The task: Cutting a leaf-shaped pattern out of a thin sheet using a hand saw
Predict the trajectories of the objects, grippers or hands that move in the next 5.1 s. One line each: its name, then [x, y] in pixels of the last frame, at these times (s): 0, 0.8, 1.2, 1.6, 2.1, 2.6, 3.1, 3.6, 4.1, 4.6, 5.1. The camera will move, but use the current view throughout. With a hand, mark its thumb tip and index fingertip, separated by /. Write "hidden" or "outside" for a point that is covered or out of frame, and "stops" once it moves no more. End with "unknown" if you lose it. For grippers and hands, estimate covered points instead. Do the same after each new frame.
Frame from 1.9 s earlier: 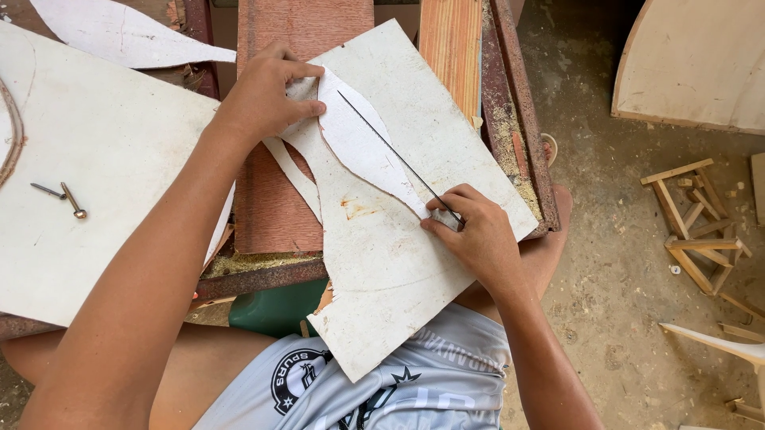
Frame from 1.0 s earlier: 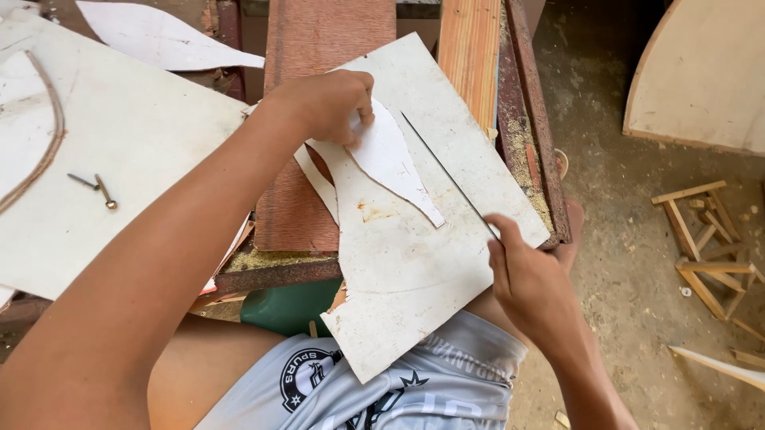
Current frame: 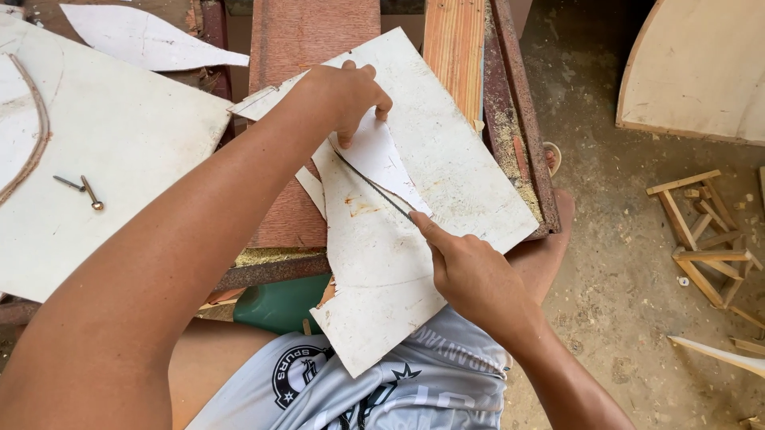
hand saw with red and black handle: [406, 215] [403, 219] [411, 226] [421, 229] [426, 230] [433, 225] [453, 239] [453, 233] [483, 250] [443, 229] [436, 229]
right hand: [436, 248]/[413, 215] [431, 256]/[412, 218] [448, 271]/[420, 225] [457, 270]/[429, 230] [462, 264]/[437, 229] [486, 261]/[444, 231] [509, 278]/[468, 244] [510, 271]/[467, 239] [518, 281]/[488, 248] [479, 256]/[448, 229] [489, 259]/[443, 227]

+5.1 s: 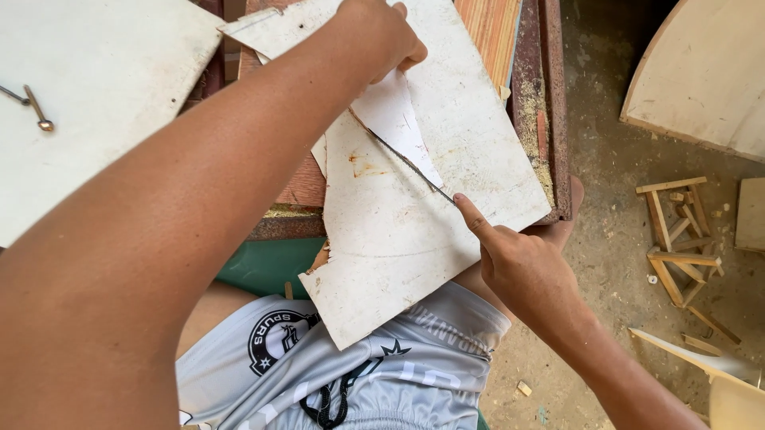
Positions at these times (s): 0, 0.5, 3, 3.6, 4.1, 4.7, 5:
hand saw with red and black handle: [449, 199] [462, 216] [472, 230] [487, 245] [481, 246] [473, 253] [473, 242]
left hand: [342, 83]/[392, 71] [396, 68]/[368, 72] unknown
right hand: [501, 238]/[458, 198] [513, 256]/[475, 217] [515, 273]/[483, 230] [531, 303]/[498, 245] [509, 302]/[492, 248] [509, 318]/[482, 258] [504, 305]/[484, 248]

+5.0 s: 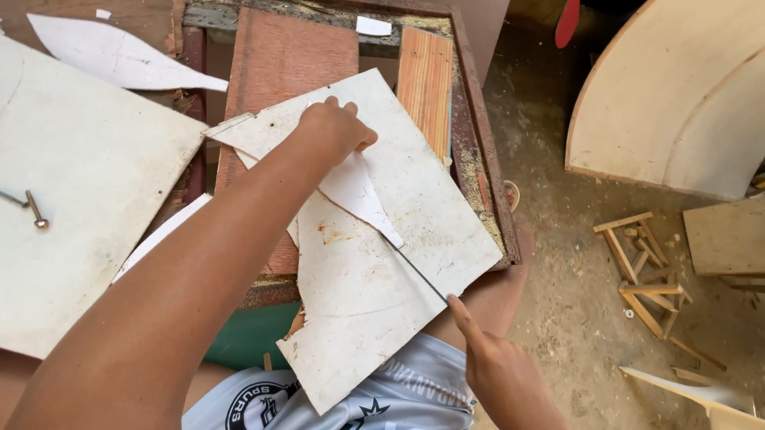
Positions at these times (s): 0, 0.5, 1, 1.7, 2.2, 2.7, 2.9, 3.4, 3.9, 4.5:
hand saw with red and black handle: [442, 297] [443, 304] [571, 318] [564, 292] [576, 285] [543, 306] [566, 292] [514, 279] [516, 276] [399, 269]
white leaf-shaped template: [351, 186] [351, 183] [343, 185] [132, 120] [118, 101] stops
white sheet with curved cutout: [381, 235] [381, 235] [381, 235] [381, 235] [381, 235] [359, 242] [348, 246] [341, 208] [336, 197] [350, 191]
left hand: [321, 155]/[352, 154] [315, 174]/[356, 153] [317, 202]/[358, 150] [157, 201]/[108, 130] unknown
right hand: [479, 356]/[453, 302] [486, 366]/[456, 309] [562, 343]/[604, 301] [544, 307]/[542, 313] [554, 313]/[559, 303] [551, 328]/[547, 329] [570, 315]/[568, 317] [522, 306]/[514, 279] [522, 306]/[509, 270] [409, 307]/[403, 258]

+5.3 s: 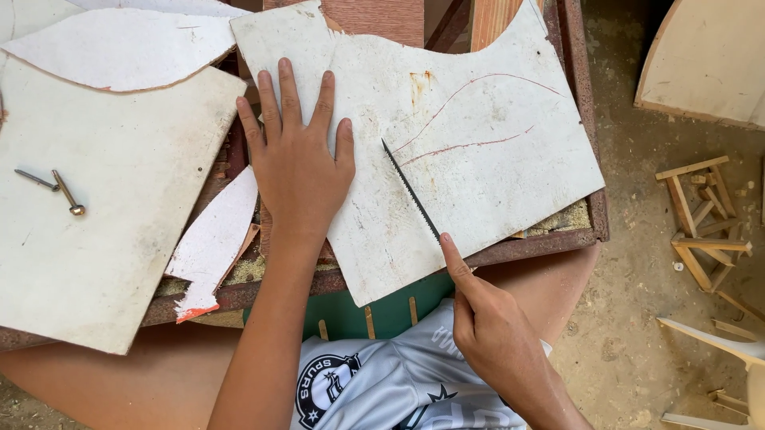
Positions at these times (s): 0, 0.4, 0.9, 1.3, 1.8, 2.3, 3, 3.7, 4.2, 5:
hand saw with red and black handle: [435, 233] [437, 238] [436, 234] [439, 233] [443, 242] [444, 250] [660, 247] [651, 246] [645, 242] [631, 257]
white sheet with curved cutout: [433, 146] [434, 144] [433, 144] [437, 142] [442, 143] [440, 141] [434, 153] [425, 160] [423, 155] [414, 157]
left hand: [346, 118]/[330, 71] [346, 125]/[353, 87] [347, 125]/[353, 87] [348, 122]/[353, 87] [349, 120]/[353, 84] [352, 119]/[352, 81] [388, 154]/[354, 83] [381, 160]/[382, 161] [386, 155]/[377, 177] [397, 80]/[387, 25]
right hand: [462, 296]/[444, 234] [463, 303]/[447, 239] [464, 303]/[447, 238] [472, 309]/[450, 239] [476, 317]/[454, 247] [476, 326]/[455, 255] [635, 277]/[679, 223] [637, 262]/[652, 221] [629, 266]/[646, 227] [620, 281]/[634, 240]

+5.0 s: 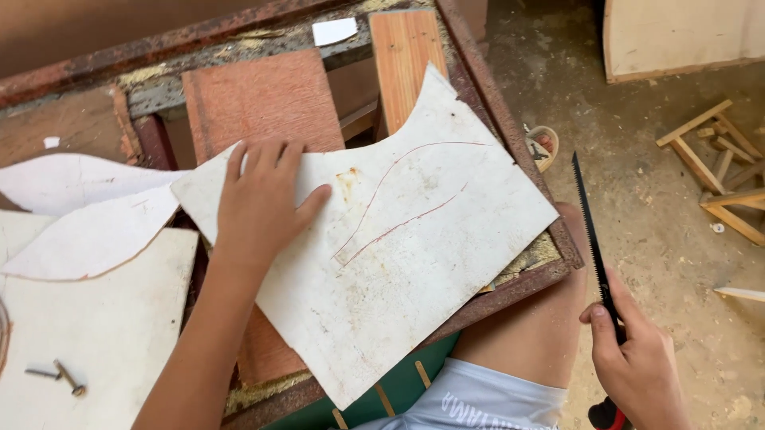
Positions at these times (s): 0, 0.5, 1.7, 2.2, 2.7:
hand saw with red and black handle: [604, 284] [614, 286] hidden [682, 349] hidden
white sheet with curved cutout: [373, 234] [357, 280] [449, 277] [453, 266] [453, 266]
reddish-brown plywood plank: [269, 119] [269, 119] [269, 119] [269, 119] [255, 182]
left hand: [324, 188]/[301, 147] [279, 221]/[233, 243] [371, 366]/[362, 362] [292, 297]/[201, 264] [353, 108]/[355, 102]
right hand: [599, 313]/[603, 264] [612, 320]/[612, 306] unknown

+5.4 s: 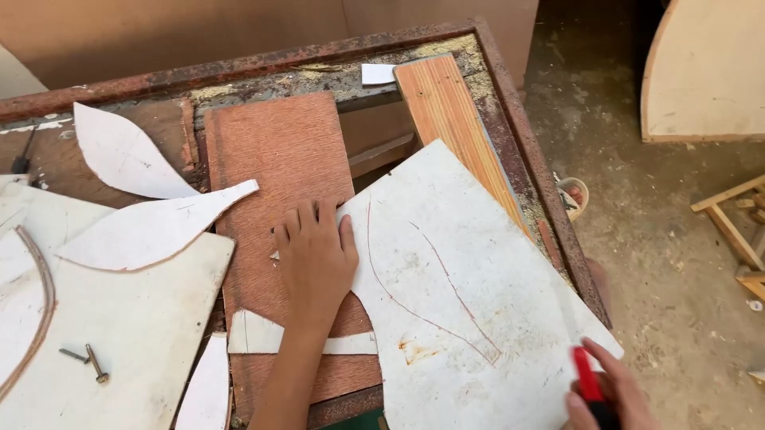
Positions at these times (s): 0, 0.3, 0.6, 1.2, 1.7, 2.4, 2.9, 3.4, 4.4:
hand saw with red and black handle: [578, 340] [516, 305] [439, 289] [427, 293] [434, 294] [503, 276] [463, 300] [440, 289] [437, 291]
white sheet with curved cutout: [466, 322] [477, 311] [491, 279] [490, 278] [481, 281] [485, 291] [489, 287] [491, 284] [493, 280]
narrow curved white offcut strip: [337, 345] [337, 345] [337, 345] [337, 345] [347, 343] [179, 334] stops
left hand: [346, 220]/[336, 208] [348, 212]/[355, 192] [348, 217]/[349, 199] [354, 214]/[350, 206] [331, 356]/[324, 343] [374, 249]/[347, 204] [372, 217]/[350, 178] [367, 213]/[349, 176] [369, 220]/[349, 195]
right hand: [565, 393]/[577, 340] [525, 378]/[532, 316] [458, 355]/[460, 298] [440, 353]/[443, 299] [449, 351]/[451, 299] [511, 366]/[527, 305] [484, 375]/[493, 317] [457, 355]/[463, 302] [450, 358]/[454, 306]

